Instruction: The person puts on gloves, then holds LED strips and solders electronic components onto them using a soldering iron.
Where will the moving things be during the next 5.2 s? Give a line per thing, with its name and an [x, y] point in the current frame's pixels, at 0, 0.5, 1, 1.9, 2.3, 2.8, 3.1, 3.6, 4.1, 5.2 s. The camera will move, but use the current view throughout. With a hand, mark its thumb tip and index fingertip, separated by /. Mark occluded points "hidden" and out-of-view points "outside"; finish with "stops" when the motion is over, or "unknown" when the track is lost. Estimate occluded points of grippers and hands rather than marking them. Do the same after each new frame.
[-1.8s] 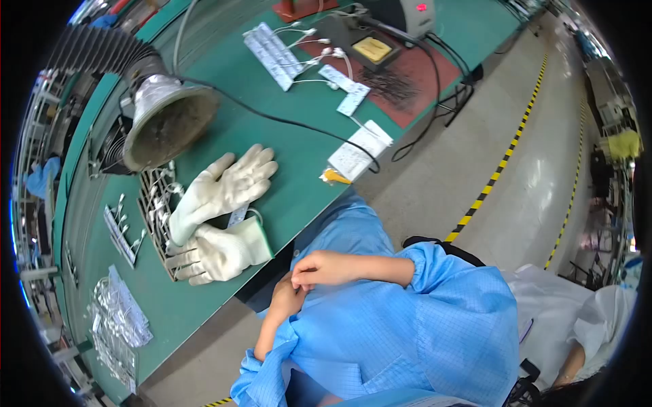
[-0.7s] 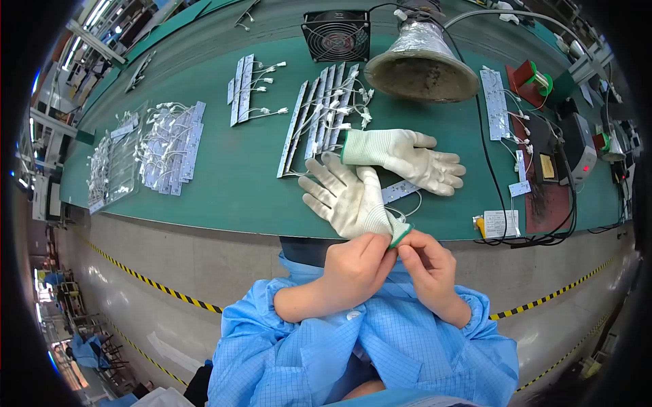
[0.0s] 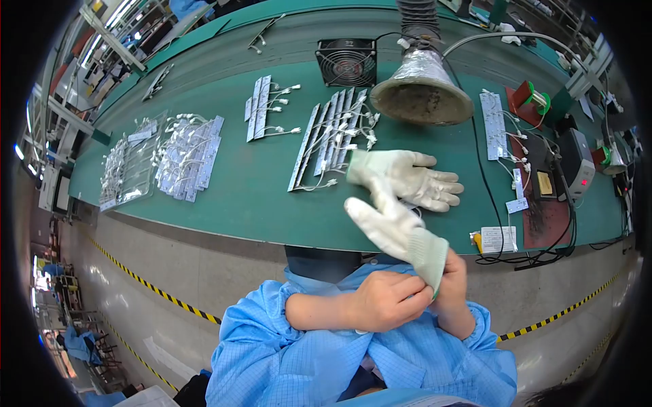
white work glove with green cuff: [399, 232] [429, 242] [448, 239] [462, 229] [463, 223] [435, 248] [396, 270] [396, 255] [409, 251] [438, 196]
white work glove with green cuff: [407, 175] [407, 175] [407, 175] [407, 175] [407, 175] [407, 175] [407, 175] [407, 175] [407, 175] [393, 170]
left hand: [422, 306]/[428, 293] [430, 319]/[431, 314] [436, 309]/[438, 302] [443, 314]/[442, 308] [440, 316]/[441, 305] [423, 289]/[417, 264] [400, 296]/[403, 282] [410, 297]/[387, 271] [420, 300]/[433, 276] [359, 170]/[351, 168]
right hand: [416, 265]/[411, 239] [441, 242]/[434, 212] [456, 220]/[474, 207] [449, 199]/[437, 167] [460, 206]/[445, 168] [407, 246]/[397, 201] [383, 279]/[352, 258] [445, 287]/[378, 187] [481, 254]/[379, 195] [400, 172]/[389, 175]

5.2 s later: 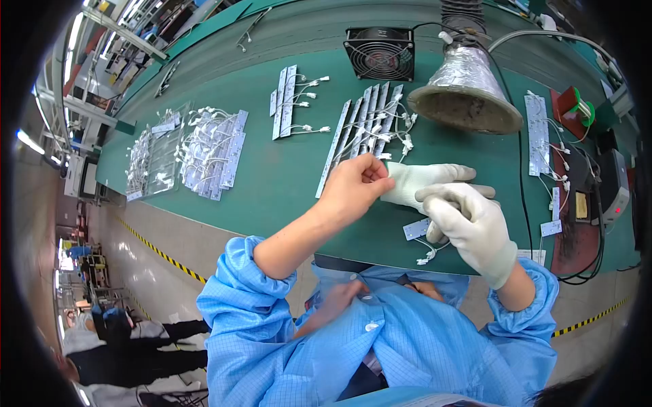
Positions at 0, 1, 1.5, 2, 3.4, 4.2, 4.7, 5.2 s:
white work glove with green cuff: [473, 230] [481, 283] [447, 304] [421, 308] [406, 307] [408, 300] [387, 328] [364, 335]
white work glove with green cuff: [428, 183] [478, 204] [472, 192] [535, 305] [504, 341] [507, 343] [403, 263] [354, 285]
left hand: [392, 185]/[383, 180] [487, 246]/[526, 206] [398, 208]/[404, 181] [590, 284]/[603, 224] unknown
right hand: [436, 204]/[423, 202] [440, 260]/[454, 273] [408, 311]/[424, 309] [390, 323]/[394, 314] [372, 317]/[379, 301] [367, 313]/[375, 289] [346, 327]/[364, 330] [324, 333]/[328, 326]

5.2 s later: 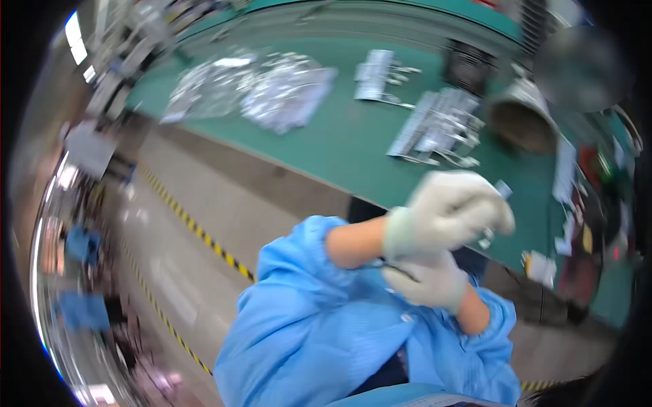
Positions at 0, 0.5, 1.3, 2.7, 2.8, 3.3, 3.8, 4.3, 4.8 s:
white work glove with green cuff: [428, 280] [455, 264] [462, 259] [436, 239] [429, 240] [438, 248] [449, 256] [462, 266] [494, 315]
white work glove with green cuff: [448, 212] [414, 213] [414, 225] [388, 203] [388, 204] [369, 205] [390, 183] [400, 199] [477, 230]
left hand: [495, 210]/[500, 222] [415, 189]/[480, 146] [458, 216]/[457, 214] [416, 203]/[411, 180] [416, 202]/[410, 181] [415, 208]/[415, 180] [405, 176]/[396, 165] [427, 206]/[429, 174] [486, 247]/[496, 218]
right hand: [389, 272]/[389, 269] [423, 245]/[420, 243] [441, 268]/[429, 252] [440, 247]/[426, 244] [422, 255]/[408, 250] [321, 294]/[310, 287] [328, 248]/[328, 252] [436, 253]/[415, 251] [497, 290]/[482, 279]

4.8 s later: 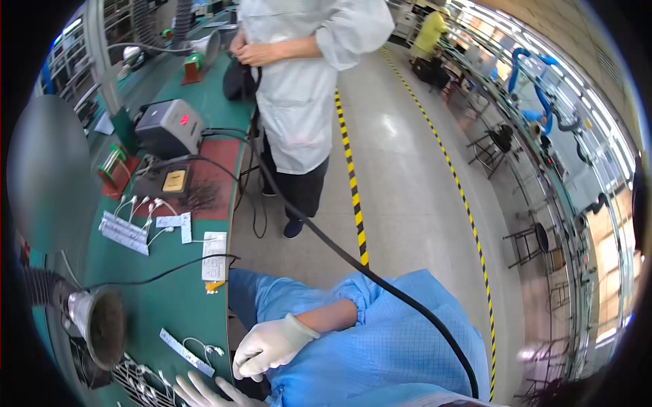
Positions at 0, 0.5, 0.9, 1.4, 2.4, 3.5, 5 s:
white work glove with green cuff: [271, 345] [259, 349] [253, 339] [223, 321] [208, 305] stops
right hand: [247, 372]/[246, 378] [238, 381]/[240, 385] [232, 370]/[232, 377] [209, 348]/[209, 360] [192, 328]/[195, 345] stops

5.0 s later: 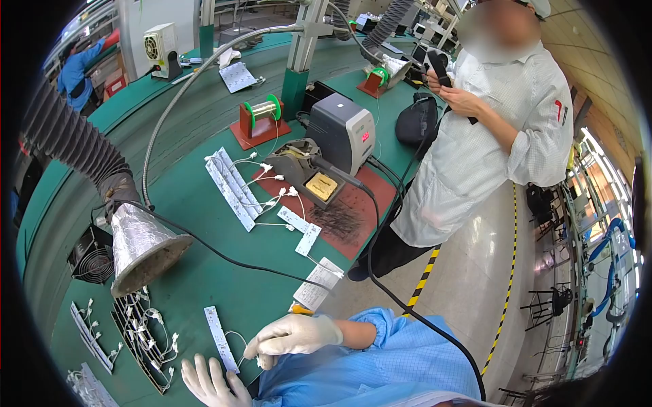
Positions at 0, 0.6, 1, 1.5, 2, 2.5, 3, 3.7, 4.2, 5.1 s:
white work glove with green cuff: [294, 336] [295, 336] [293, 336] [293, 336] [293, 336] [288, 344] [284, 355] [290, 343] [292, 337] [291, 337]
white work glove with green cuff: hidden hidden [217, 386] [217, 385] [218, 388] [215, 396] [217, 402] [219, 399] [218, 391] [217, 390]

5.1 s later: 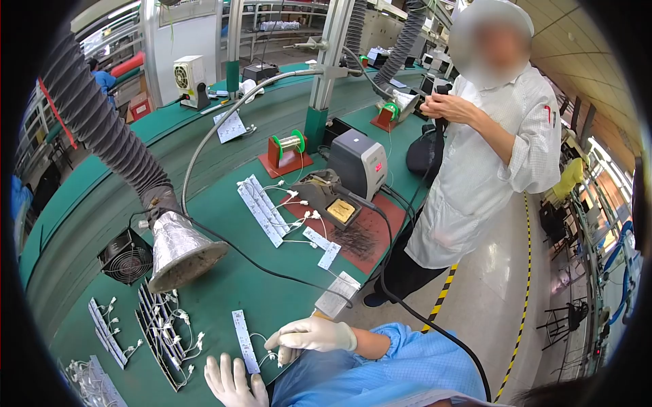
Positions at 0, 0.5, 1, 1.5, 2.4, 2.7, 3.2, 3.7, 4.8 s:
white work glove with green cuff: [312, 336] [312, 334] [313, 336] [312, 337] [315, 344] [313, 347] [300, 353] [303, 336] [296, 336]
white work glove with green cuff: [236, 385] [235, 384] [236, 384] [236, 385] [241, 387] [247, 396] [244, 401] [234, 404] [225, 395]
left hand: [251, 377]/[236, 360] [252, 374]/[238, 361] [253, 375]/[240, 362] [254, 376]/[240, 363] [254, 380]/[246, 369] [253, 381]/[242, 366] [252, 389]/[242, 374] [249, 390]/[234, 376] [250, 380]/[224, 366]
right hand: [284, 338]/[269, 346] [284, 336]/[269, 346] [284, 338]/[269, 345] [283, 338]/[269, 346] [281, 347]/[263, 353] [280, 332]/[252, 354] [260, 334]/[244, 368] [269, 329]/[259, 354] [273, 318]/[271, 342]

